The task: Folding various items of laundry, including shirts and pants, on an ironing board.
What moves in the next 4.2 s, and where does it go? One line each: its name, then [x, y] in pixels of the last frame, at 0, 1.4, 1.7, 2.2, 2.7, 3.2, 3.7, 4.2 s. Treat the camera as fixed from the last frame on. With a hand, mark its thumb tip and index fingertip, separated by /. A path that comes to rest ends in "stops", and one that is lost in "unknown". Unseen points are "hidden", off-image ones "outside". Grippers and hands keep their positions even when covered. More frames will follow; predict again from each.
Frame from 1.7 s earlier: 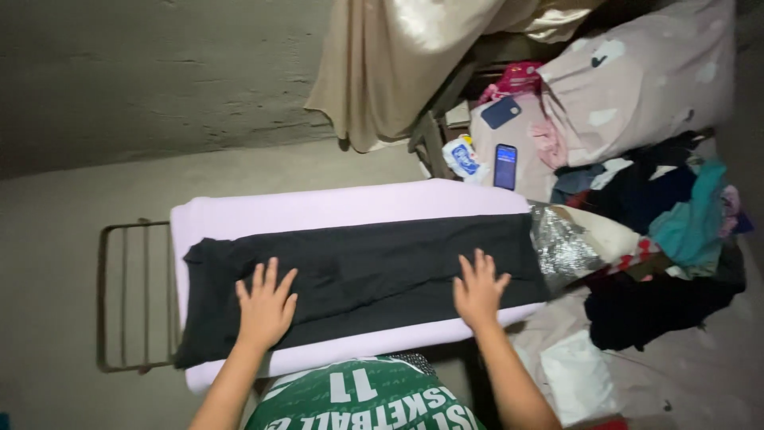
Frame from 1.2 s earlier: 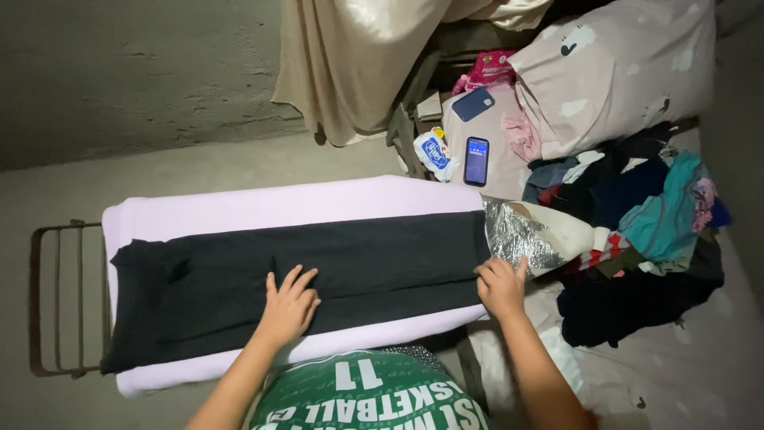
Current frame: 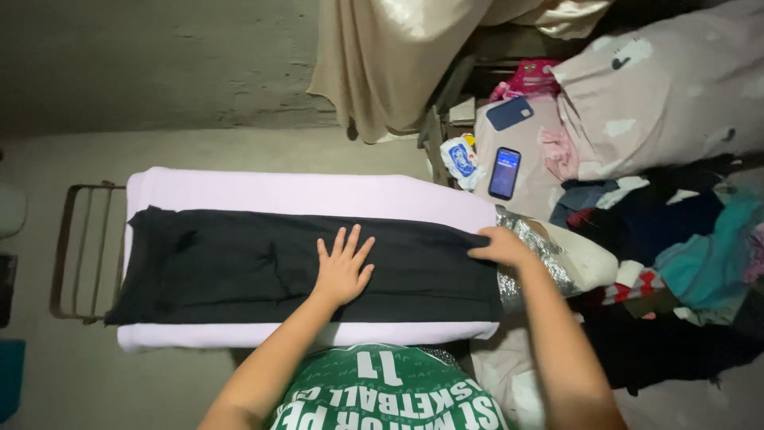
black shirt with small white logo: [310, 268] [253, 254] [266, 259] [295, 253] [234, 243] [244, 243] [235, 227] [321, 271]
left hand: [371, 268]/[371, 238] [277, 270]/[277, 232] [321, 299]/[324, 258] [303, 285]/[316, 276] [187, 250]/[183, 230] [197, 263]/[178, 256] [217, 246]/[221, 237] [250, 272]/[254, 258]
right hand: [473, 253]/[478, 240] [334, 275]/[334, 249] [330, 280]/[328, 254] [398, 256]/[416, 226] [197, 269]/[195, 236] [264, 230]/[271, 203] [211, 211]/[236, 195] [361, 292]/[365, 280]

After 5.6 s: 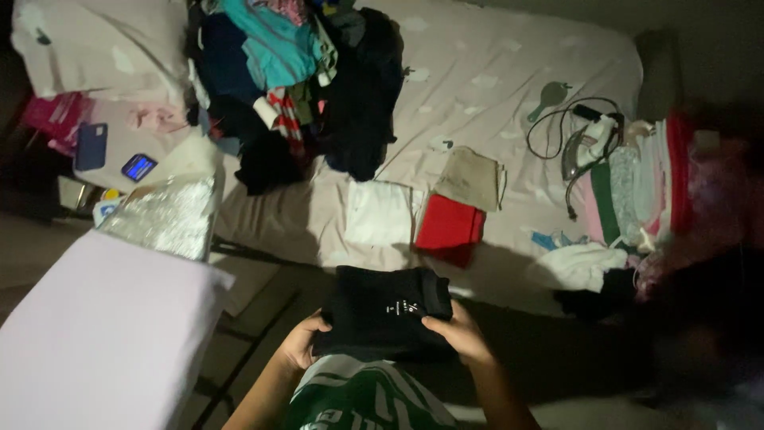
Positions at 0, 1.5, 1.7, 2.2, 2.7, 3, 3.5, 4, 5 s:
black shirt with small white logo: [382, 313] [440, 144] [440, 144] [440, 144] [440, 144] [440, 144] [440, 144] hidden hidden
black shorts: hidden [387, 147] [385, 147] [353, 182] [361, 177] [333, 211] [182, 322] [149, 373] [160, 375]
left hand: [329, 327]/[344, 311] [359, 192]/[358, 189] [359, 192]/[359, 189] [348, 182]/[363, 176] [316, 216]/[343, 232] [267, 266]/[278, 257] outside outside outside
right hand: [426, 320]/[425, 297] [404, 153]/[406, 136] [394, 154]/[399, 124] [386, 180]/[382, 183] [403, 120]/[395, 118] [376, 133]/[361, 132] [230, 207]/[215, 207] [161, 246]/[137, 233] [232, 323]/[206, 325]

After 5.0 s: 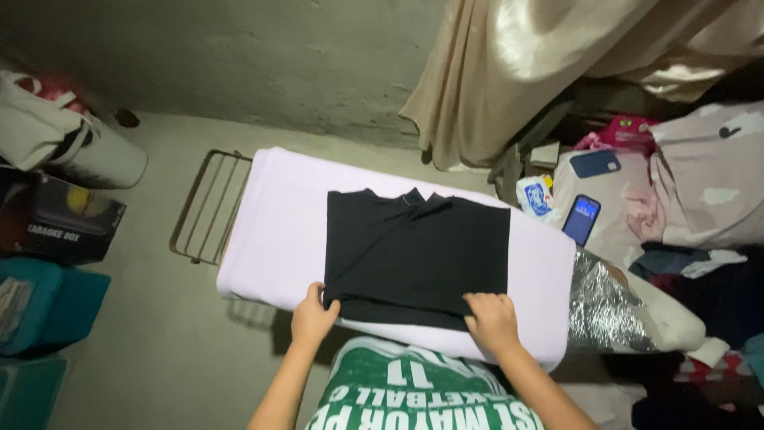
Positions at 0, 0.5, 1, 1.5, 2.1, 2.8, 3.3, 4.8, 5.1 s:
black shorts: [417, 258] [414, 259] [406, 239] [430, 303] [431, 226] [438, 283] [444, 159] [424, 274] [424, 274]
left hand: [336, 304]/[320, 288] [318, 318]/[324, 311] [305, 274]/[300, 271] [267, 267]/[263, 243] [436, 273]/[428, 257] [392, 304]/[379, 280] [393, 190]/[414, 157] [396, 347]/[414, 323] [396, 351]/[412, 321]
right hand: [471, 316]/[467, 294] [501, 342]/[490, 332] [520, 282]/[518, 271] [633, 298]/[636, 278] [450, 275]/[464, 250] [486, 267]/[500, 248] [516, 189]/[519, 172] [407, 291]/[390, 269] [431, 266]/[415, 246]

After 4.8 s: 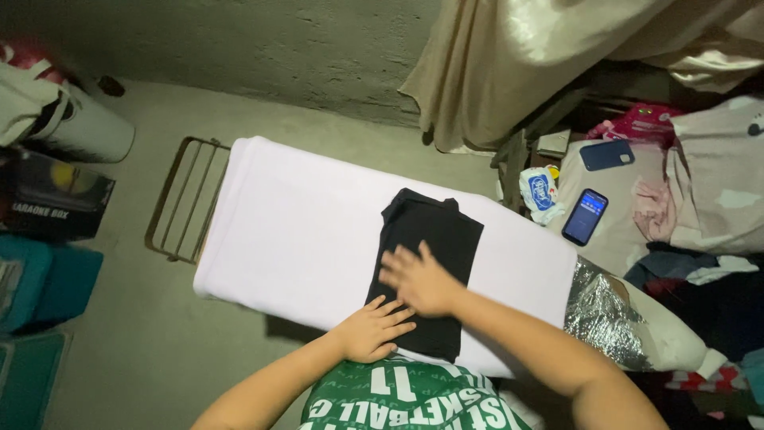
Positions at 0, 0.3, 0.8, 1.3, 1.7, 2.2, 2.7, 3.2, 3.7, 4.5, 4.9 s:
black shorts: [425, 270] [425, 270] [425, 270] [425, 270] [434, 266] [439, 245] [434, 248] [434, 248] [432, 251] [385, 395] outside
left hand: [392, 350]/[411, 326] [391, 354]/[408, 323] [412, 266]/[421, 235] [358, 322]/[379, 291] [382, 318]/[398, 301] [405, 223]/[397, 207] [424, 256]/[438, 237] [417, 238]/[408, 208] [405, 236]/[375, 216] [363, 361]/[369, 367] outside
right hand: [405, 292]/[389, 268] [431, 267]/[416, 246] [437, 258]/[435, 231] [481, 343]/[462, 314] [460, 332]/[455, 311] [483, 237]/[494, 218] [446, 253]/[449, 235] [448, 250]/[465, 226] [454, 245]/[494, 235] [425, 421]/[420, 404] outside

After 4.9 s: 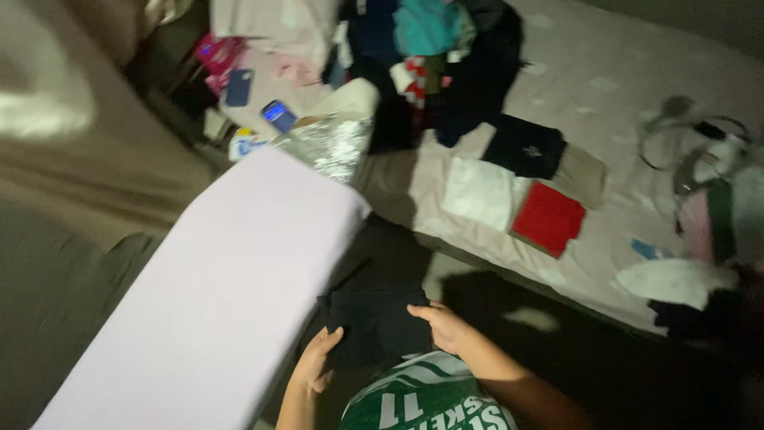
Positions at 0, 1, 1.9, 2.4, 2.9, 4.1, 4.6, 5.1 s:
black shorts: [378, 326] [589, 232] [587, 166] [587, 166] hidden hidden hidden hidden
turquoise shirt with red seams: [426, 26] [426, 26] [426, 26] [426, 26] [436, 19] outside [465, 111] [431, 204]
left hand: [340, 328]/[348, 318] [570, 214]/[568, 218] [536, 178]/[530, 176] [488, 141]/[492, 149] [421, 109]/[429, 114] [504, 39]/[512, 43] [445, 104]/[450, 99] [424, 208]/[434, 165]
right hand: [409, 307]/[398, 308] [633, 228]/[625, 236] [615, 187]/[611, 188] [529, 139]/[533, 152] [459, 69]/[466, 66] outside [504, 116]/[484, 106] [432, 203]/[418, 191]

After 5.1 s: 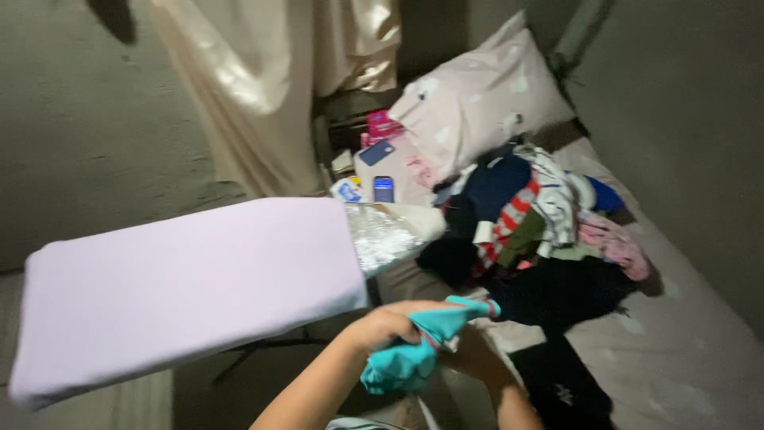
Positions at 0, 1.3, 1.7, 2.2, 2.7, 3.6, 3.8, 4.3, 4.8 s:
turquoise shirt with red seams: [418, 340] [242, 245] [243, 234] [230, 239] [241, 235] [203, 132] [199, 109] [197, 166] [228, 224]
left hand: [410, 338]/[455, 312] [155, 247]/[132, 228] [165, 326]/[146, 329] [137, 339]/[146, 342] [126, 304]/[142, 303] [20, 97]/[38, 101] [6, 70]/outside [57, 250]/[59, 242] [137, 327]/[144, 323]
right hand: [437, 342]/[436, 320] [325, 189]/[324, 168] [369, 268]/[378, 263] [380, 279]/[385, 278] [383, 241]/[384, 227] [321, 77]/[319, 64] [324, 52]/[325, 42] [368, 157]/[364, 151] [381, 252]/[377, 248]

